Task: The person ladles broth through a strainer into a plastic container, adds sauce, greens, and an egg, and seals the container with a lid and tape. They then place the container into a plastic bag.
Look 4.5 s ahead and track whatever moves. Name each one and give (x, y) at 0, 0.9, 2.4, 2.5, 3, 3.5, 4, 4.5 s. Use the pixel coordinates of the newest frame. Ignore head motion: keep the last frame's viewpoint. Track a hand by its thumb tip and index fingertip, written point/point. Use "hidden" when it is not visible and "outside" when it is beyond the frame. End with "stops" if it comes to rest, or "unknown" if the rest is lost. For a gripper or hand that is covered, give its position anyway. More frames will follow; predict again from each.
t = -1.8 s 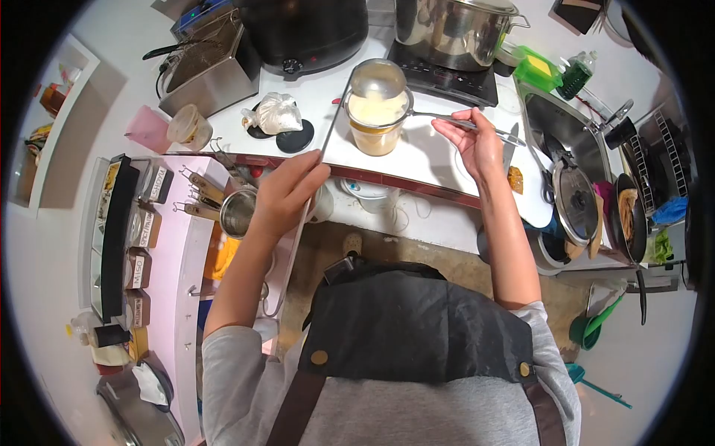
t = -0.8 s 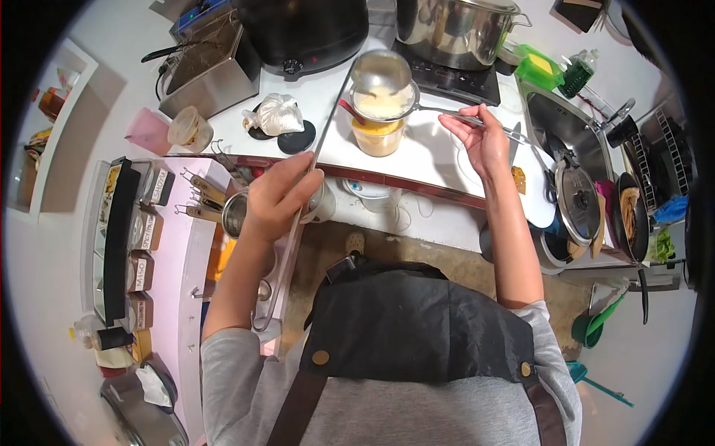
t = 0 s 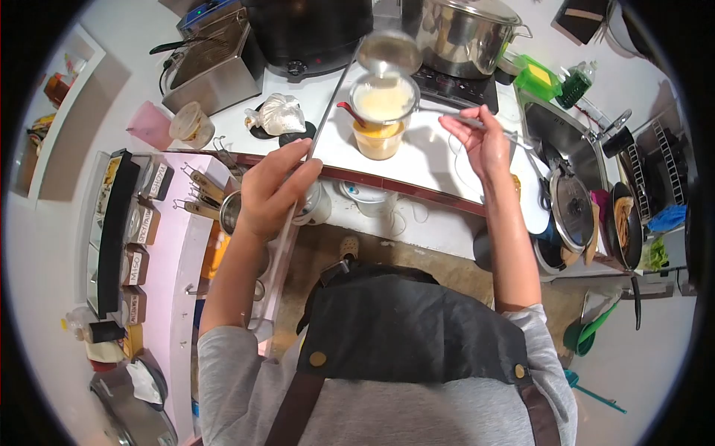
long steel ladle: (389, 54) (248, 328) (253, 282) (253, 282) (253, 282) hidden hidden hidden
fine mesh strainer with long handle: (384, 98) (394, 99) (579, 157) hidden hidden hidden hidden hidden
red plastic spoon: (349, 110) (349, 110) (349, 110) (349, 110) (349, 110) (349, 110) (368, 105) (390, 99)
thin metal chopsticks: hidden hidden hidden hidden hidden hidden (95, 123) (277, 83)
left hand: (304, 169)/(311, 158) (206, 308)/(213, 311) (288, 243)/(288, 241) (291, 212)/(290, 212) (182, 117)/(181, 115) (132, 128)/(128, 132) (66, 131)/(62, 131) (197, 85)/(197, 78)
right hand: (485, 107)/(465, 114) (475, 122)/(463, 127) (604, 160)/(598, 161) (590, 152)/(589, 153) (589, 155)/(587, 144) (540, 132)/(542, 122) (343, 107)/(335, 99) (396, 92)/(400, 87)

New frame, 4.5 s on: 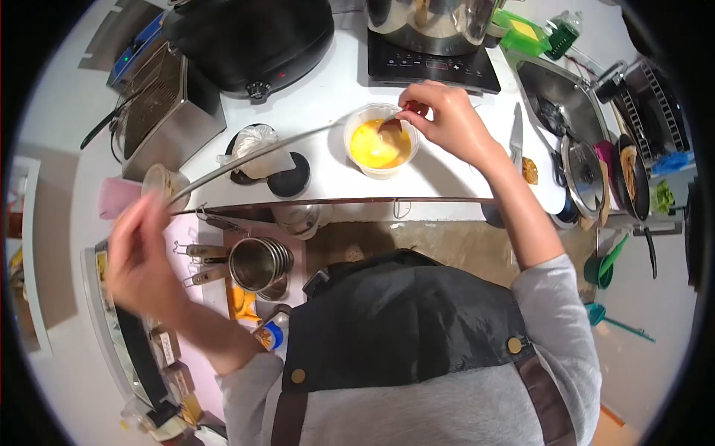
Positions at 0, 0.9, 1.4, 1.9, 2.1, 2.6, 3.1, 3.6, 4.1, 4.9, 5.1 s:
red plastic spoon: (397, 123) (411, 113) (418, 118) (419, 123) (421, 123) (421, 119) (425, 111) (416, 107) (409, 113) (144, 122) (72, 212)
thin metal chopsticks: (251, 157) (385, 141) (384, 133) (382, 151) (375, 130) (390, 145) (371, 128) (372, 144) (346, 153) (136, 274) (134, 299)
left hand: (149, 209)/(143, 198) (383, 135)/(382, 136) (377, 129)/(375, 129) (383, 127)/(379, 138) (372, 120)/(367, 125) (391, 130)/(389, 137) (369, 123)/(368, 126) (381, 139)/(379, 144) (338, 146)/(344, 148) (133, 310)/(138, 299) (141, 372)/(143, 350)
right hand: (404, 115)/(407, 106) (424, 99)/(429, 90) (430, 99)/(439, 96) (432, 99)/(441, 95) (434, 98)/(443, 95) (434, 94)/(442, 90) (443, 98)/(452, 95) (436, 93)/(444, 87) (432, 111)/(438, 105) (149, 110)/(148, 100) (76, 206)/(74, 202)

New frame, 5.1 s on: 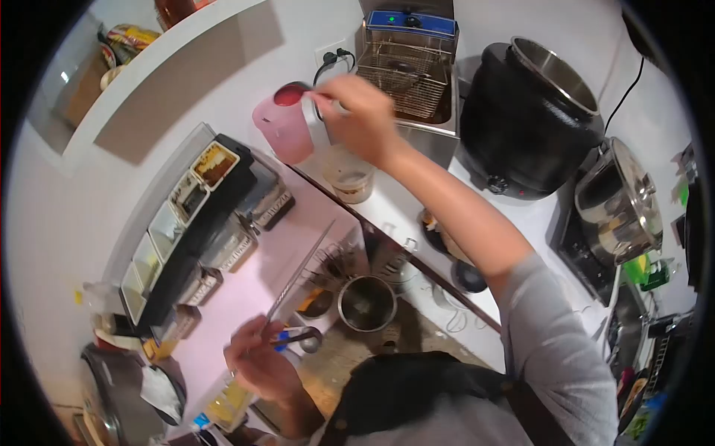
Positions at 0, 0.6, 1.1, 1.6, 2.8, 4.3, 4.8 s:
thin metal chopsticks: (297, 275) (252, 101) hidden hidden hidden hidden hidden
small plastic packet of orange sauce: (585, 369) (585, 369) (585, 369) (587, 368) (578, 346) (548, 293) (553, 304)
left hand: (237, 363)/(251, 334) (219, 108)/(228, 102) (272, 80)/(252, 69) (596, 368)/(601, 366) (578, 351)/(583, 348) (544, 306)/(545, 298) (561, 307)/(562, 302)
right hand: (320, 100)/(324, 94) (358, 235)/(356, 220) (597, 371)/(601, 371) (591, 378)/(594, 377) (589, 349)/(590, 350) (576, 306)/(574, 306) (568, 314)/(572, 302)

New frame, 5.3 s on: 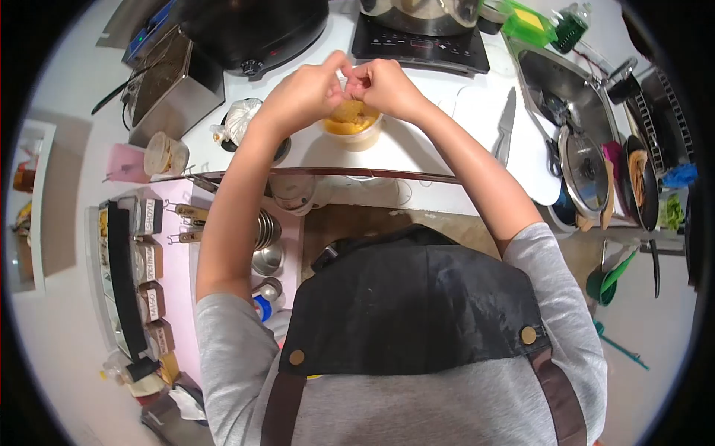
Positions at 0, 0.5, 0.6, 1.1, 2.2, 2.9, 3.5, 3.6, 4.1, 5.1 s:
small plastic packet of orange sauce: (350, 108) (347, 94) (348, 94) (347, 98) (579, 85) hidden hidden hidden hidden hidden
steel noodle basket with wooden handle: (263, 229) (263, 229) (263, 229) (263, 229) (263, 229) (263, 229) (263, 229) (263, 229) (263, 229) (213, 240)
left hand: (340, 94)/(343, 74) (332, 90)/(329, 84) (334, 88)/(330, 82) (326, 95)/(325, 92) (574, 97)/(574, 66) (307, 323)/(310, 328) (210, 291)/(214, 297) (201, 285)/(206, 291) (174, 249)/(176, 244) (174, 243)/(158, 237)
right hand: (352, 92)/(354, 89) (367, 86)/(368, 83) (369, 86)/(369, 84) (387, 76)/(392, 64) (547, 213)/(546, 206) (363, 197)/(353, 189) (323, 264)/(325, 254) (364, 273)/(371, 265) (246, 200)/(246, 192) (168, 185)/(178, 176)

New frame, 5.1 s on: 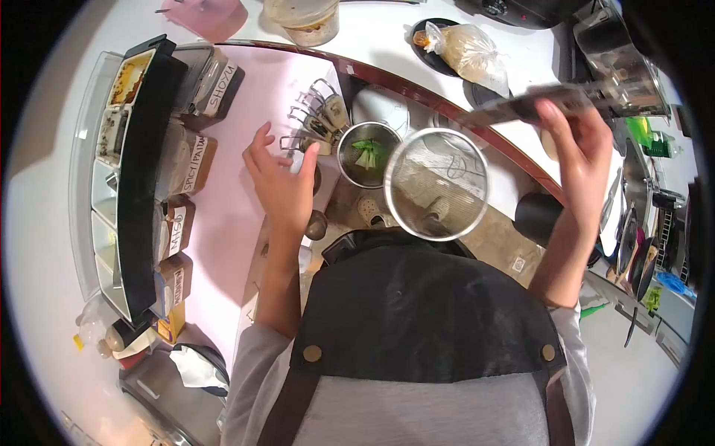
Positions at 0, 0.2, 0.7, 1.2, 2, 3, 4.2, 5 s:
steel noodle basket with wooden handle: (437, 184) (474, 203) (441, 185) (375, 135) (367, 156) stops
steel noodle basket with wooden handle: (370, 155) (370, 155) (279, 214) (244, 320) (395, 220) (572, 232) (575, 228) (579, 241)
small metal tongs: hidden hidden (113, 262) (113, 262) (109, 275) (520, 187) (525, 210) (611, 152)
green bok choy: (368, 153) (368, 153) (340, 149) (326, 210) (418, 190) (524, 177) (507, 183) (597, 137)
left hand: (316, 149)/(275, 128) (344, 120)/(307, 95) (208, 159)/(188, 141) (211, 220)/(180, 194) (104, 287)/(105, 285) (528, 194)/(509, 200) (517, 232)/(516, 226) (608, 165)/(602, 157)
right hand: (535, 107)/(535, 102) (573, 152)/(573, 146) (519, 109)/(526, 113) (394, 104)/(403, 79) (485, 142)/(487, 94) (560, 308)/(574, 298) (597, 243)/(604, 245) (598, 259)/(600, 263)

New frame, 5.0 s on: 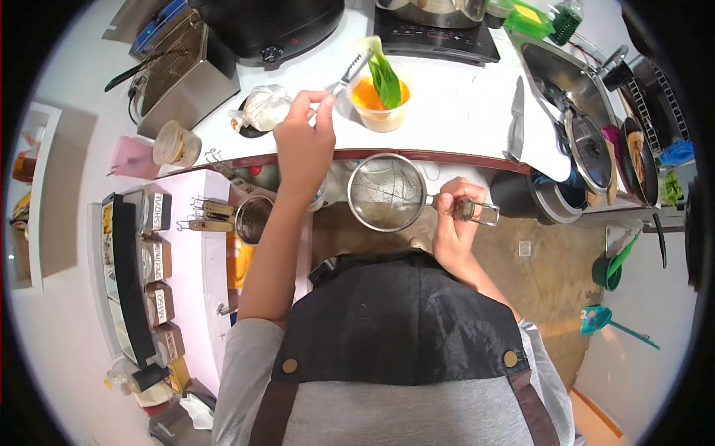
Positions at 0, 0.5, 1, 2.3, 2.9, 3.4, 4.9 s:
steel noodle basket with wooden handle: (387, 192) (402, 197) (325, 209) (259, 205) stops
small metal tongs: (344, 80) (355, 94) (239, 128) hidden hidden hidden hidden
green bok choy: (382, 74) (383, 94) (387, 101) stops
plastic tub of eggs in dark marinade: (497, 13) (497, 13) (497, 13) (497, 13) (506, 18) (537, 65) (445, 125)
left hand: (327, 100)/(323, 99) (348, 107)/(336, 108) (260, 145)/(252, 140) (259, 227)/(240, 225) (326, 196)/(314, 186) (411, 76)/(410, 61) (432, 132)/(426, 124)
right hand: (440, 193)/(452, 196) (457, 199)/(467, 201) (374, 178)/(382, 178) (518, 5)/(519, 9) (526, 11)/(526, 11) (569, 71)/(555, 59) (480, 112)/(463, 98)

